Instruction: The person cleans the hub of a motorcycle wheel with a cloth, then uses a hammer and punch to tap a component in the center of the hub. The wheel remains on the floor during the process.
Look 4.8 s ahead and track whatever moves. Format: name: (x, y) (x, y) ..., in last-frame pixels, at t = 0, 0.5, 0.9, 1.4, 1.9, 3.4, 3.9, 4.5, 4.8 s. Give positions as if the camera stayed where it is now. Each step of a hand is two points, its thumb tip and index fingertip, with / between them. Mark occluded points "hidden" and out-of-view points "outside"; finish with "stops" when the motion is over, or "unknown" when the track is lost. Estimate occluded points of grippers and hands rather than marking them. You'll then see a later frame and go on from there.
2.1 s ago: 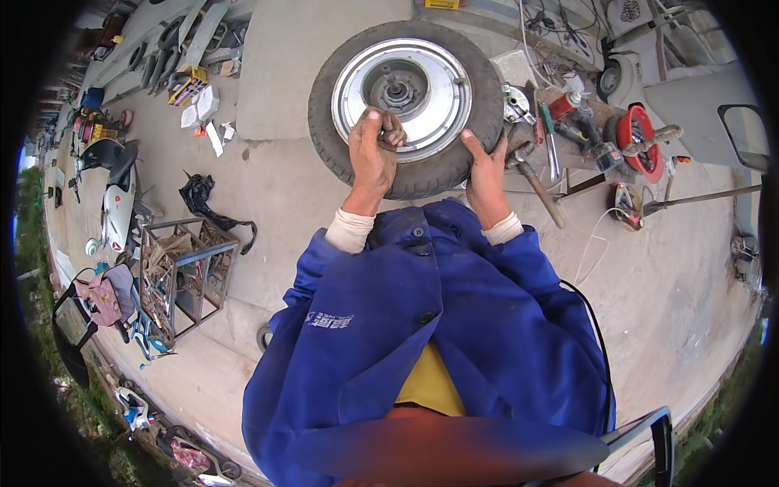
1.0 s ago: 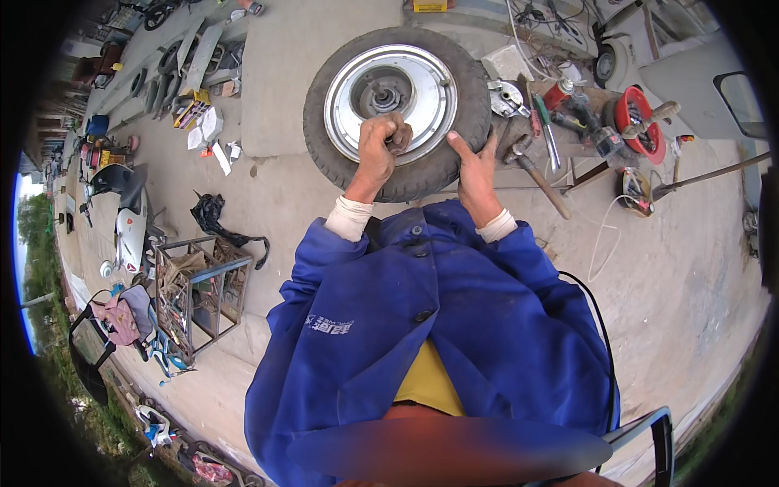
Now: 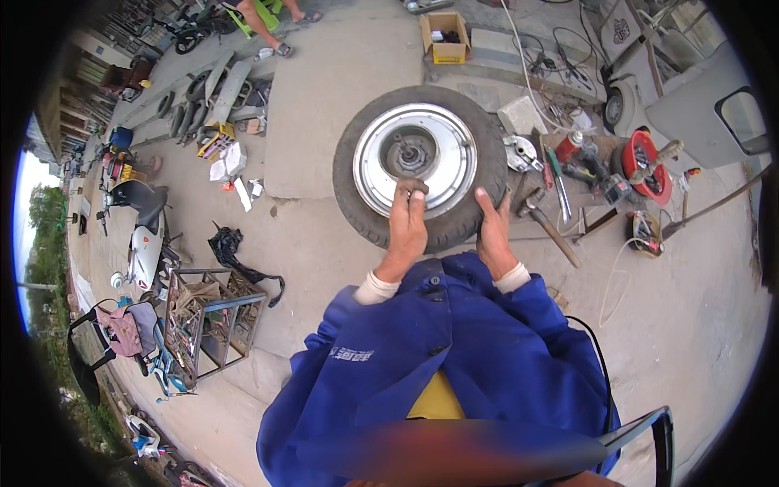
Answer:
left hand: (416, 194)/(425, 192) (415, 188)/(423, 189) (417, 192)/(425, 191) (411, 191)/(420, 192) (402, 178)/(411, 180) (394, 169)/(397, 169) stops
right hand: (480, 189)/(496, 179) (484, 191)/(493, 184) (484, 191)/(493, 183) (486, 193)/(487, 186) (479, 193)/(476, 184) (477, 193)/(472, 187) (475, 194)/(473, 188) (488, 184)/(484, 177) (481, 183)/(481, 175)

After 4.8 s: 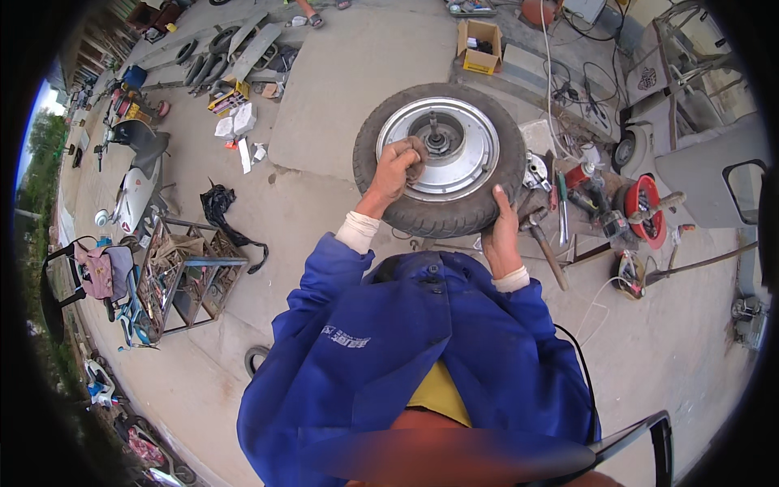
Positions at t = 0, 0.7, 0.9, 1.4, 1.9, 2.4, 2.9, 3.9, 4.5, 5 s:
small metal punch sleeve: hidden (434, 176) (432, 177) (440, 182) (438, 179) (436, 175) (438, 178) hidden hidden (422, 161)
left hand: (416, 156)/(421, 160) (436, 161)/(441, 161) (434, 158)/(440, 157) (439, 163)/(444, 162) (444, 175)/(450, 179) (438, 159)/(446, 168) (445, 160)/(449, 169) (429, 159)/(435, 159) (434, 160)/(440, 161) (431, 157)/(435, 158)

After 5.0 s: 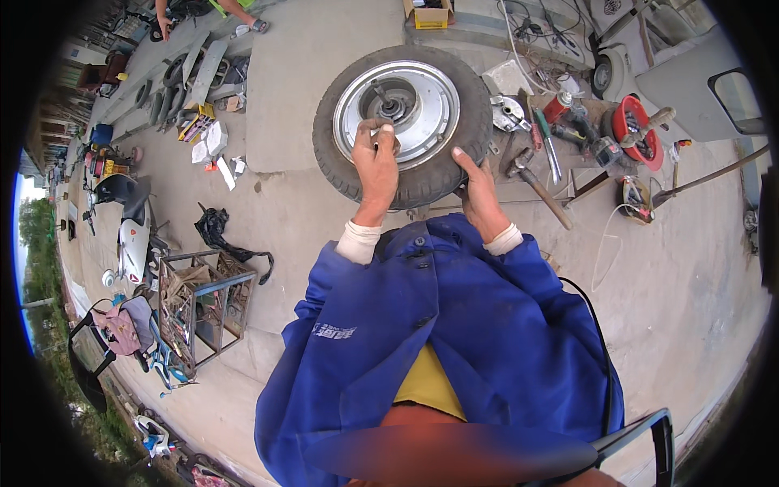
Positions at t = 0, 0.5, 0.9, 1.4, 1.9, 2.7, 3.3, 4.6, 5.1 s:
hammer with wooden handle: (534, 183) (534, 183) (534, 183) (534, 183) (534, 183) (534, 183) (533, 184) (510, 98) (422, 80)
small metal punch sleeve: (379, 134) (390, 123) (399, 115) (418, 138) (415, 138) (409, 137) hidden (408, 152) (404, 151)
left hand: (386, 127)/(391, 127) (393, 116)/(397, 114) (411, 115)/(413, 113) (416, 115)/(425, 114) (419, 118)/(426, 122) (423, 137)/(428, 121) (392, 123)/(400, 138) (396, 120)/(406, 146) (395, 123)/(401, 150)
right hand: (457, 151)/(465, 142) (466, 136)/(469, 134) (461, 146)/(467, 138) (462, 145)/(468, 139) (461, 147)/(468, 143) (465, 143)/(474, 132) (506, 151)/(514, 148) (509, 114)/(510, 117) (438, 92)/(434, 66)

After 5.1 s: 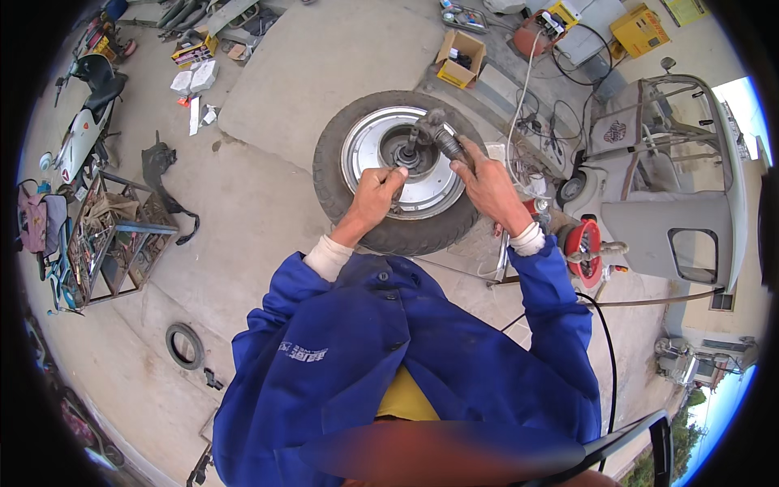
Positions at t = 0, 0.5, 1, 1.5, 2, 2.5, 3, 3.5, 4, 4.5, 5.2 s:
hammer with wooden handle: (454, 150) (449, 152) (460, 173) (422, 166) (474, 178) (494, 253) (472, 250) (479, 257) stops
small metal punch sleeve: (397, 198) (395, 200) (378, 186) (377, 190) (386, 187) (378, 186) (371, 186) (396, 183) (397, 191) hidden hidden
left hand: (403, 170)/(394, 196) (399, 168)/(393, 195) (392, 185)/(384, 177) (394, 191)/(381, 180) (394, 183)/(393, 180) (388, 165)/(378, 186) (382, 161)/(361, 186) (394, 155)/(388, 183) (397, 161)/(394, 186) (410, 164)/(400, 188) (396, 166)/(393, 186)
right hand: (456, 164)/(463, 138) (449, 166)/(457, 138) (458, 190)/(466, 153) (427, 182)/(426, 144) (466, 197)/(482, 160) (484, 261)/(498, 255) (460, 257)/(479, 251) (472, 212)/(480, 203) (447, 215)/(464, 206) (442, 217)/(463, 211) (440, 223)/(452, 214)

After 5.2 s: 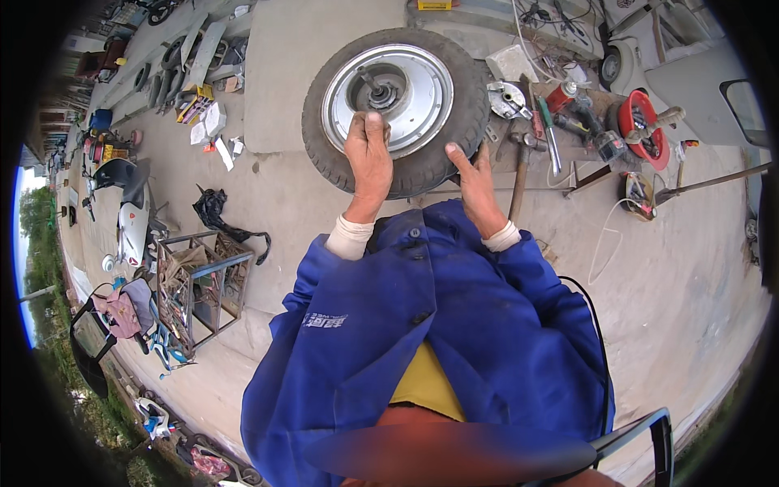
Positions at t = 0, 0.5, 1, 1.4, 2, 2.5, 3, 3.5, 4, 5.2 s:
left hand: (368, 110)/(380, 129) (363, 107)/(366, 135) (362, 105)/(358, 134) (364, 111)/(363, 133) (359, 110)/(350, 136) (355, 107)/(350, 129) (348, 107)/(343, 130) (350, 107)/(340, 131) (346, 102)/(341, 129) (375, 109)/(381, 137)

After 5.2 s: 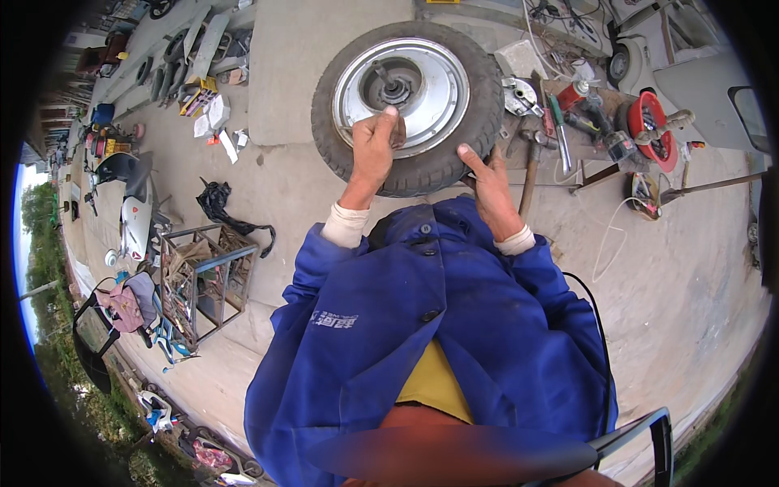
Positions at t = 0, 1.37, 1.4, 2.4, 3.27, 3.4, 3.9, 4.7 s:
small metal punch sleeve: hidden (376, 130) (375, 130) (355, 126) (362, 119) (362, 118) (363, 121) (354, 111)
left hand: (388, 106)/(393, 134) (380, 99)/(382, 124) (381, 100)/(384, 123) (366, 105)/(373, 122) (383, 93)/(390, 117) (374, 102)/(374, 111) (372, 102)/(377, 115) (368, 97)/(373, 121)
right hand: (462, 147)/(475, 132) (465, 142)/(478, 132) (466, 141)/(478, 131) (470, 143)/(477, 134) (490, 130)/(495, 119) (492, 132)/(495, 122) (485, 130)/(494, 118) (484, 132)/(489, 121)

